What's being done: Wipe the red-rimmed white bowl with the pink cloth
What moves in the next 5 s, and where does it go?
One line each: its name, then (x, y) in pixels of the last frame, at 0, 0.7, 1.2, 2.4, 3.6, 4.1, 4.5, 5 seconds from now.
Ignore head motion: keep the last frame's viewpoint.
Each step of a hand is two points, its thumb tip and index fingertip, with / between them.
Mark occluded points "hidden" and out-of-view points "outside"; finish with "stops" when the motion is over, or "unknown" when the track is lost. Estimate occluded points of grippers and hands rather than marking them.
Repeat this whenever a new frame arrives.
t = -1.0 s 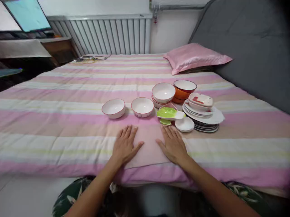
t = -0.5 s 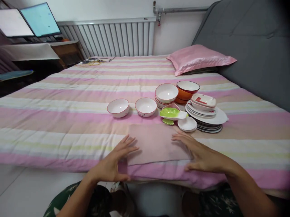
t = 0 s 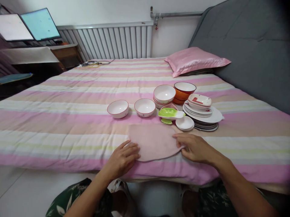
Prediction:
pink cloth: (156, 142) (169, 149) (159, 141) (161, 149) (160, 150) (163, 140) (165, 138) (165, 132)
left hand: (134, 157)/(141, 157) (129, 128)/(127, 123) (138, 125)/(138, 124) (149, 145)/(153, 136) (140, 142)/(138, 140) (140, 135)/(139, 136) (142, 135)/(142, 130) (135, 136)/(143, 137)
right hand: (187, 150)/(181, 149) (209, 125)/(213, 126) (182, 126)/(182, 125) (169, 144)/(165, 129) (176, 142)/(179, 139) (189, 129)/(188, 129) (195, 125)/(192, 127) (194, 135)/(190, 135)

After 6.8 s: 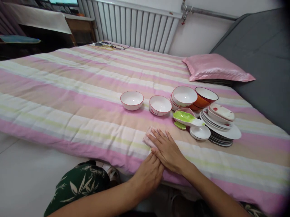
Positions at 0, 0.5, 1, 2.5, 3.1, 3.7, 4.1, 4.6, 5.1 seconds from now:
pink cloth: (154, 141) (158, 137) (164, 151) (180, 142) (174, 147) (171, 146) (187, 144) (214, 149) (207, 157)
left hand: (164, 173)/(168, 158) (160, 147)/(163, 136) (164, 161)/(165, 136) (179, 145)/(175, 139) (176, 139)/(169, 137) (170, 134)/(164, 133) (192, 166)/(177, 131) (189, 159)/(193, 131) (191, 143)/(187, 149)
right hand: (152, 149)/(147, 136) (151, 148)/(147, 132) (173, 165)/(166, 143) (193, 135)/(184, 130) (183, 150)/(178, 139) (182, 149)/(174, 145) (196, 136)/(190, 131) (236, 145)/(236, 134) (225, 121)/(217, 119)

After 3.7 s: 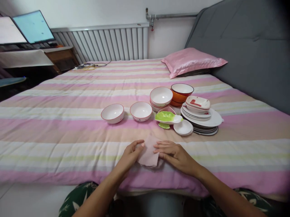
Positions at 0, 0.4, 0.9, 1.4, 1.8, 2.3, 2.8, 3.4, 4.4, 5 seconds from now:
pink cloth: (150, 154) (161, 148) (171, 153) (173, 160) (157, 156) (161, 157) (159, 159) (163, 164) (156, 162) (157, 160)
left hand: (146, 142)/(146, 141) (165, 172)/(152, 137) (158, 166)/(152, 138) (155, 150)/(157, 155) (135, 145)/(135, 149) (137, 152)/(135, 137) (139, 168)/(142, 162) (143, 142)/(139, 130) (131, 165)/(135, 165) (128, 143)/(128, 143)
right hand: (159, 154)/(153, 152) (169, 138)/(165, 134) (184, 145)/(179, 135) (182, 120)/(179, 118) (162, 172)/(160, 164) (166, 186)/(160, 174) (191, 180)/(175, 180) (189, 153)/(188, 143) (185, 170)/(176, 165) (183, 140)/(178, 137)

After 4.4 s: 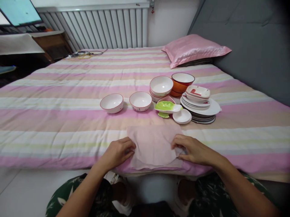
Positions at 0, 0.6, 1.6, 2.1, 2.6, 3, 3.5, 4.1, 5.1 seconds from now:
pink cloth: (154, 148) (156, 146) (156, 144) (156, 144) (156, 143) (158, 144) (172, 178) (151, 149) (150, 145)
left hand: (131, 151)/(134, 151) (127, 131)/(127, 130) (132, 130)/(130, 131) (129, 126)/(126, 124) (132, 122)/(129, 124) (129, 119)/(126, 122) (98, 146)/(98, 144) (127, 124)/(124, 125) (128, 127)/(124, 124)
right hand: (181, 154)/(173, 150) (180, 127)/(176, 125) (177, 128)/(175, 129) (179, 127)/(178, 129) (176, 125)/(179, 130) (185, 124)/(179, 122) unknown

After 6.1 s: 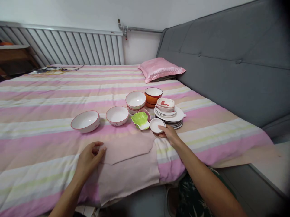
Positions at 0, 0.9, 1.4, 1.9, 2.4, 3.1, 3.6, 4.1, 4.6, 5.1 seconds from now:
stack of small white dishes: (157, 126) hidden hidden (182, 111) stops
left hand: (106, 147)/(102, 144) (104, 145)/(100, 142) (105, 146)/(101, 142) (104, 148)/(101, 143) (106, 146)/(104, 140) (114, 168)/(115, 162) (111, 155)/(113, 158) (115, 152)/(115, 152) (118, 153)/(118, 156) (102, 150)/(100, 151)

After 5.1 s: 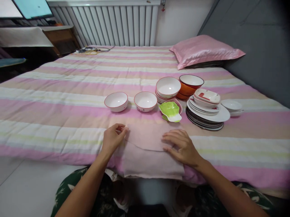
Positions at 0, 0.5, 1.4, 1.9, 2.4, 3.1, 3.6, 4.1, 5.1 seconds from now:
pink cloth: (152, 151) (150, 151) (150, 151) (155, 151) (155, 151) (155, 151) (155, 149) (151, 147) (155, 139)
left hand: (129, 129)/(126, 129) (130, 125)/(128, 128) (126, 123)/(126, 125) (152, 137)/(152, 125) (152, 139)/(148, 125) (129, 143)/(129, 130) (150, 172)/(149, 172) (139, 169)/(145, 169) (136, 128)/(137, 126)
right hand: (165, 147)/(162, 141) (158, 162)/(150, 147) (157, 161)/(148, 146) (156, 144)/(153, 128) (161, 139)/(163, 125) (181, 144)/(181, 136) (169, 182)/(168, 174) (172, 169)/(167, 169) (172, 130)/(168, 129)

